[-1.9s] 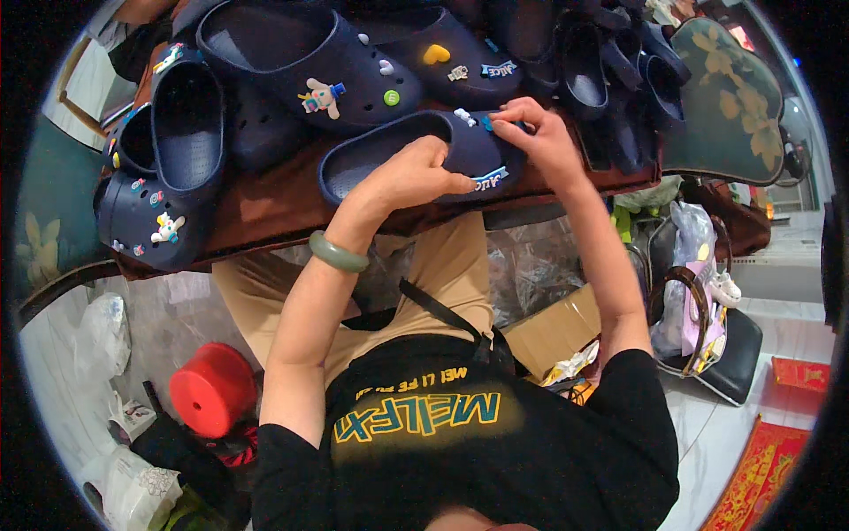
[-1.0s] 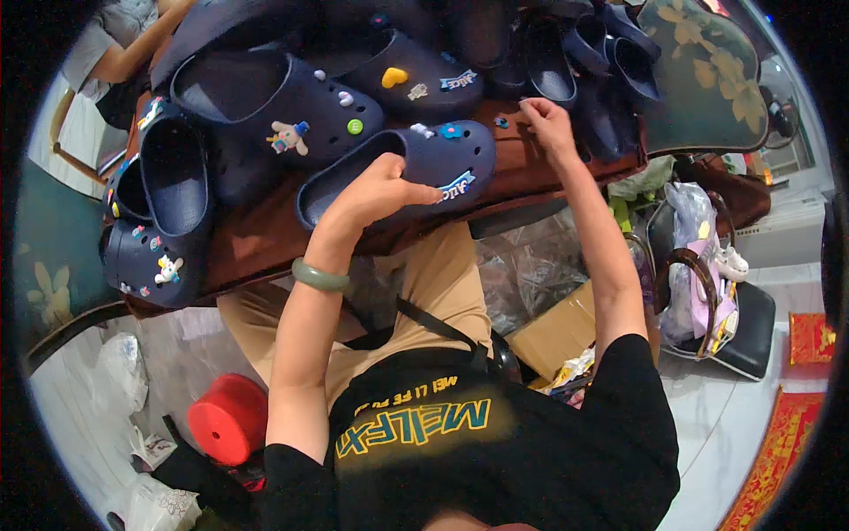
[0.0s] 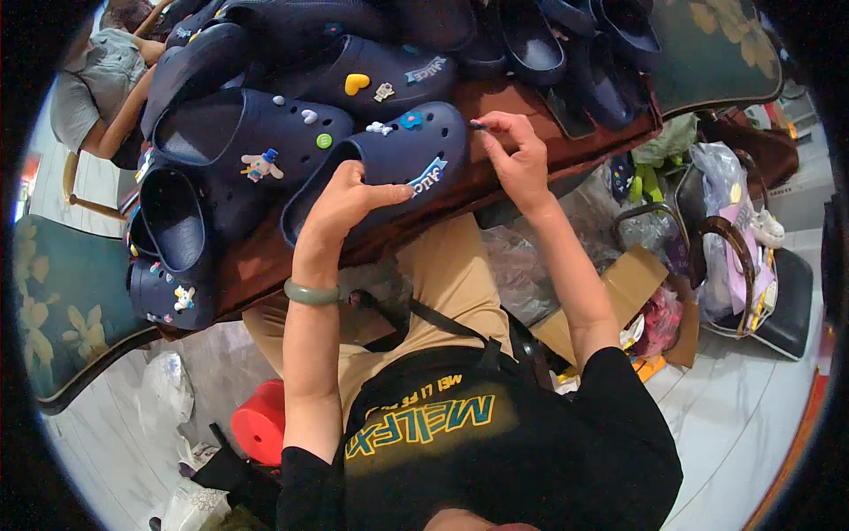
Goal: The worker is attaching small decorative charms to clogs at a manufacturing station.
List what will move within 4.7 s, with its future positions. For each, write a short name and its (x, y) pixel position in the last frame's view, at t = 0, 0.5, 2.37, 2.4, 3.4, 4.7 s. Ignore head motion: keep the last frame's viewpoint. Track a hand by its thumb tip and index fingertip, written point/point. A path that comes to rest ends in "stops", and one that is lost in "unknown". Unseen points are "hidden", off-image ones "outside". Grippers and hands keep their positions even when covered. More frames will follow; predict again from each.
navy clog with Alice lettering and blue flower: (378, 166) (379, 177) (378, 202) (378, 202) (382, 197) outside
small pink charm: (475, 123) (443, 140) (449, 145) (450, 145) (448, 144) hidden
blue flower charm: (411, 119) (415, 131) (426, 138) (427, 139) (421, 143) hidden
left hand: (408, 191)/(405, 168) (416, 208)/(411, 184) (433, 216)/(428, 195) (433, 215)/(428, 199) (427, 213)/(429, 189) (279, 323)/(258, 312)
right hand: (481, 134)/(482, 122) (459, 156)/(450, 142) (457, 154)/(458, 146) (457, 153)/(457, 145) (448, 150)/(451, 124) outside/(601, 2)

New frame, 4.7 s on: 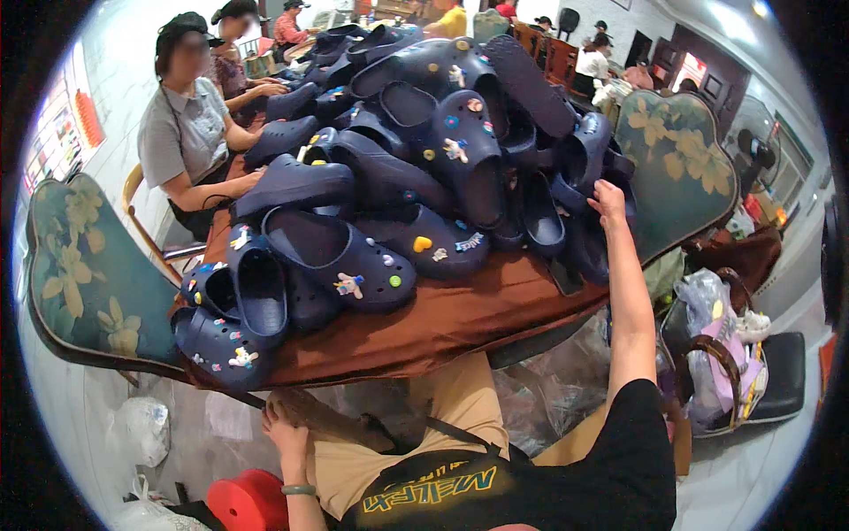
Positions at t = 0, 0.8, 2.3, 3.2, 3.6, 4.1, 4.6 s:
navy clog with white bunny and yellow charm: hidden hidden (444, 306) (448, 310) (442, 313) (430, 325) (426, 328)
left hand: (300, 416)/(282, 401) (287, 408)/(267, 403) (402, 309)/(403, 293) (433, 309)/(431, 290) (422, 307)/(429, 291) (473, 345)/(448, 350) (475, 339)/(459, 339)
right hand: (595, 176)/(596, 176) (500, 102)/(511, 111) (523, 268)/(525, 252) (495, 279)/(496, 269) (484, 288)/(475, 272) (475, 268)/(470, 263) (436, 288)/(444, 284)

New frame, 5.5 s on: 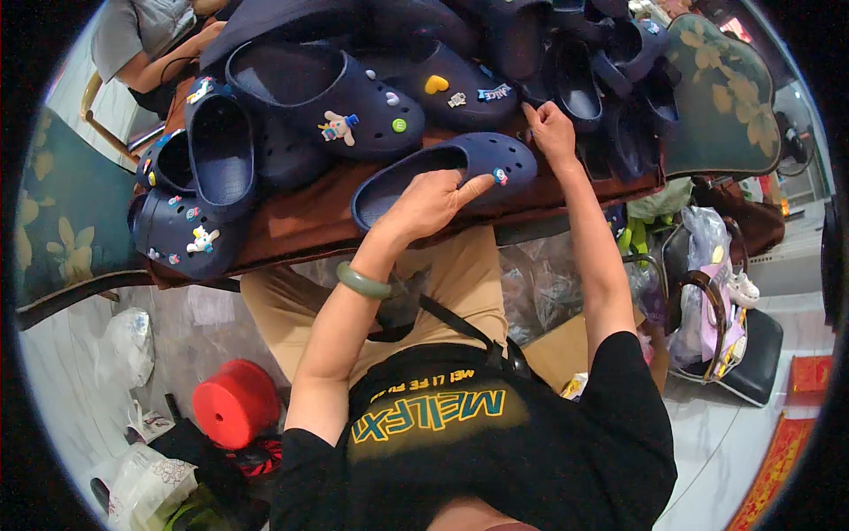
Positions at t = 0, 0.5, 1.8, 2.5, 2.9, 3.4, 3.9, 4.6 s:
navy clog with white bunny and yellow charm: (446, 179) (443, 178) (449, 183) (447, 178) (445, 180) (444, 183) (442, 187) (441, 200)
white bunny charm with blue hat: (509, 134) (536, 132) (536, 132) (535, 124) (537, 121) (468, 152) (463, 154) (475, 164)
small pink and blue charm: (500, 175) (495, 176) hidden hidden hidden hidden hidden (550, 145)
left hand: (485, 185)/(456, 192) (480, 178)/(485, 162) (487, 213)/(462, 209) (487, 202)/(460, 200) (488, 204)/(459, 205) (488, 210)/(460, 208) (489, 212)/(460, 211) (474, 175)/(480, 185)
right hand: (522, 106)/(535, 122) (488, 187)/(486, 159) (546, 132)/(548, 130) (540, 130)/(544, 123) (545, 137)/(541, 120) (490, 155)/(475, 145) (483, 163)/(481, 157) (487, 184)/(485, 165)

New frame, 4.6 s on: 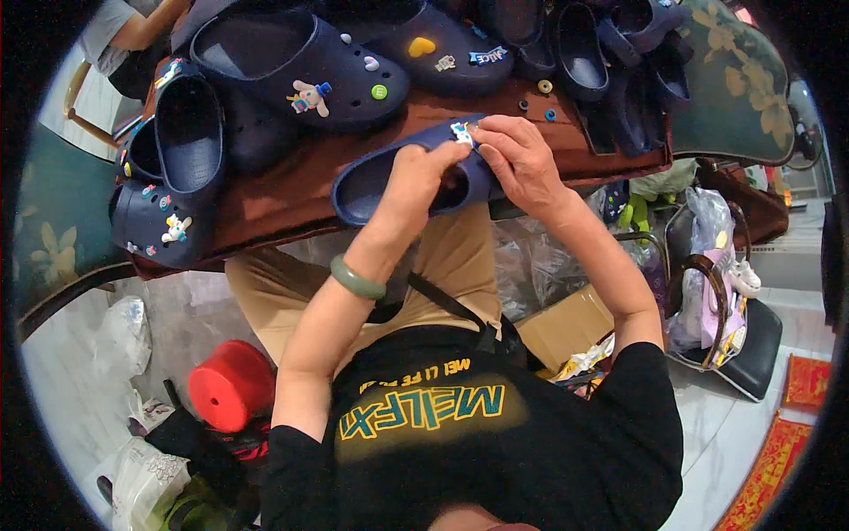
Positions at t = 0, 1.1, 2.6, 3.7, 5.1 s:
navy clog with white bunny and yellow charm: (427, 173) (449, 181) (427, 151) (426, 150) (436, 144)
white bunny charm with blue hat: (462, 133) (462, 144) (441, 103) stops
round yellow charm: (545, 86) (545, 86) (491, 135) (491, 140) (498, 144)
small pink and blue charm: (550, 114) (550, 114) (550, 114) (550, 114) (516, 97)
left hand: (464, 145)/(470, 156) (468, 192)/(471, 192) (478, 130)/(474, 161) (477, 154)/(470, 164) (476, 167)/(486, 154)
right hand: (479, 155)/(477, 134) (531, 131)/(530, 125) (488, 149)/(497, 137) (490, 140)/(496, 134) (520, 107)/(521, 98)

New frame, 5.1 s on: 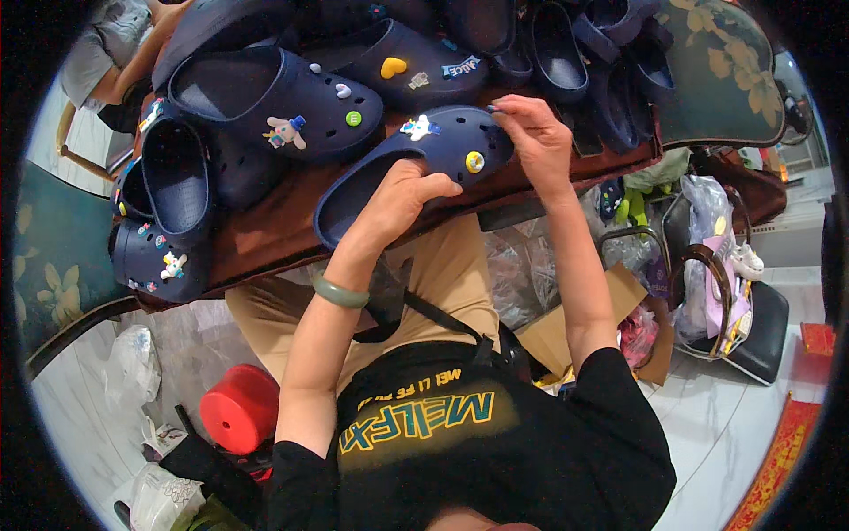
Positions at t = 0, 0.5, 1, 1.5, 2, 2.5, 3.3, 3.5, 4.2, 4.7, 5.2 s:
small pink and blue charm: (492, 108) (455, 120) (457, 115) (461, 120) (465, 132) (476, 130) (456, 115) stops
small pale gray charm: hidden hidden hidden hidden hidden hidden hidden (511, 120) (497, 139) stops
left hand: (455, 185)/(466, 171) (454, 180)/(455, 182) (457, 174)/(456, 177) (459, 176)/(453, 180) (463, 188)/(450, 200) (463, 197)/(457, 200) (448, 173)/(457, 174) (448, 173)/(459, 170) (451, 173)/(449, 180) (451, 176)/(446, 184) (455, 180)/(464, 172)
right hand: (499, 117)/(499, 108) (483, 140)/(463, 129) (477, 117)/(465, 114) (505, 123)/(470, 123) (509, 135)/(471, 135) (481, 134)/(472, 123) (505, 120)/(507, 112) (512, 126)/(511, 117) (501, 144)/(503, 138) (496, 143)/(518, 128) (495, 146)/(493, 139)

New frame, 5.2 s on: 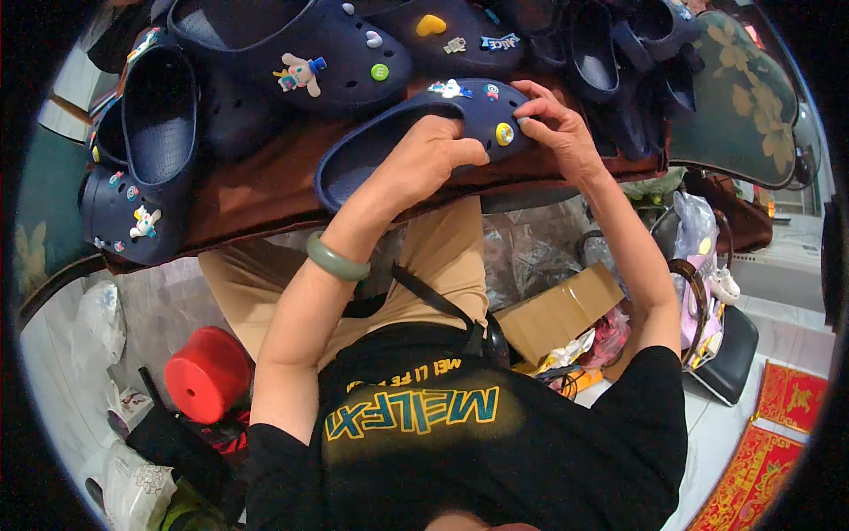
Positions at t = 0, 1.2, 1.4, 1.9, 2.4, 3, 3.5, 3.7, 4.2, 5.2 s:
navy clog with white bunny and yellow charm: (422, 135) (417, 135) (417, 137) (425, 129) (448, 133) (538, 174) (711, 86) (739, 26) (676, 0) (693, 4)
white bunny charm with blue hat: (448, 89) (455, 92) (457, 94) (445, 90) (442, 91) (484, 166) (683, 49) hidden hidden hidden
round yellow charm: (504, 133) (508, 139) (508, 142) (500, 134) (495, 131) (558, 193) (728, 101) (765, 49) hidden hidden
small pink and blue charm: (492, 92) (496, 95) (497, 98) (489, 92) (489, 90) (536, 138) (720, 50) hidden hidden hidden
small pale gray charm: (519, 121) (521, 125) (520, 127) (519, 124) (519, 120) (581, 163) (743, 86) hidden hidden hidden
left hand: (479, 158)/(486, 151) (483, 160)/(477, 161) (485, 166)/(481, 165) (481, 158)/(488, 141) (468, 158)/(472, 150) (495, 279)/(499, 261) (245, 269)/(240, 262) (240, 279)/(209, 270) (235, 249)/(208, 242) (241, 231)/(218, 222)
right hand: (520, 129)/(520, 122) (517, 129)/(512, 87) (515, 129)/(512, 85) (517, 123)/(508, 87) (502, 157)/(532, 125) (437, 251)/(455, 218) (614, 129)/(629, 107) (679, 33)/(673, 26) (674, 9)/(661, 17) (427, 111)/(449, 126)

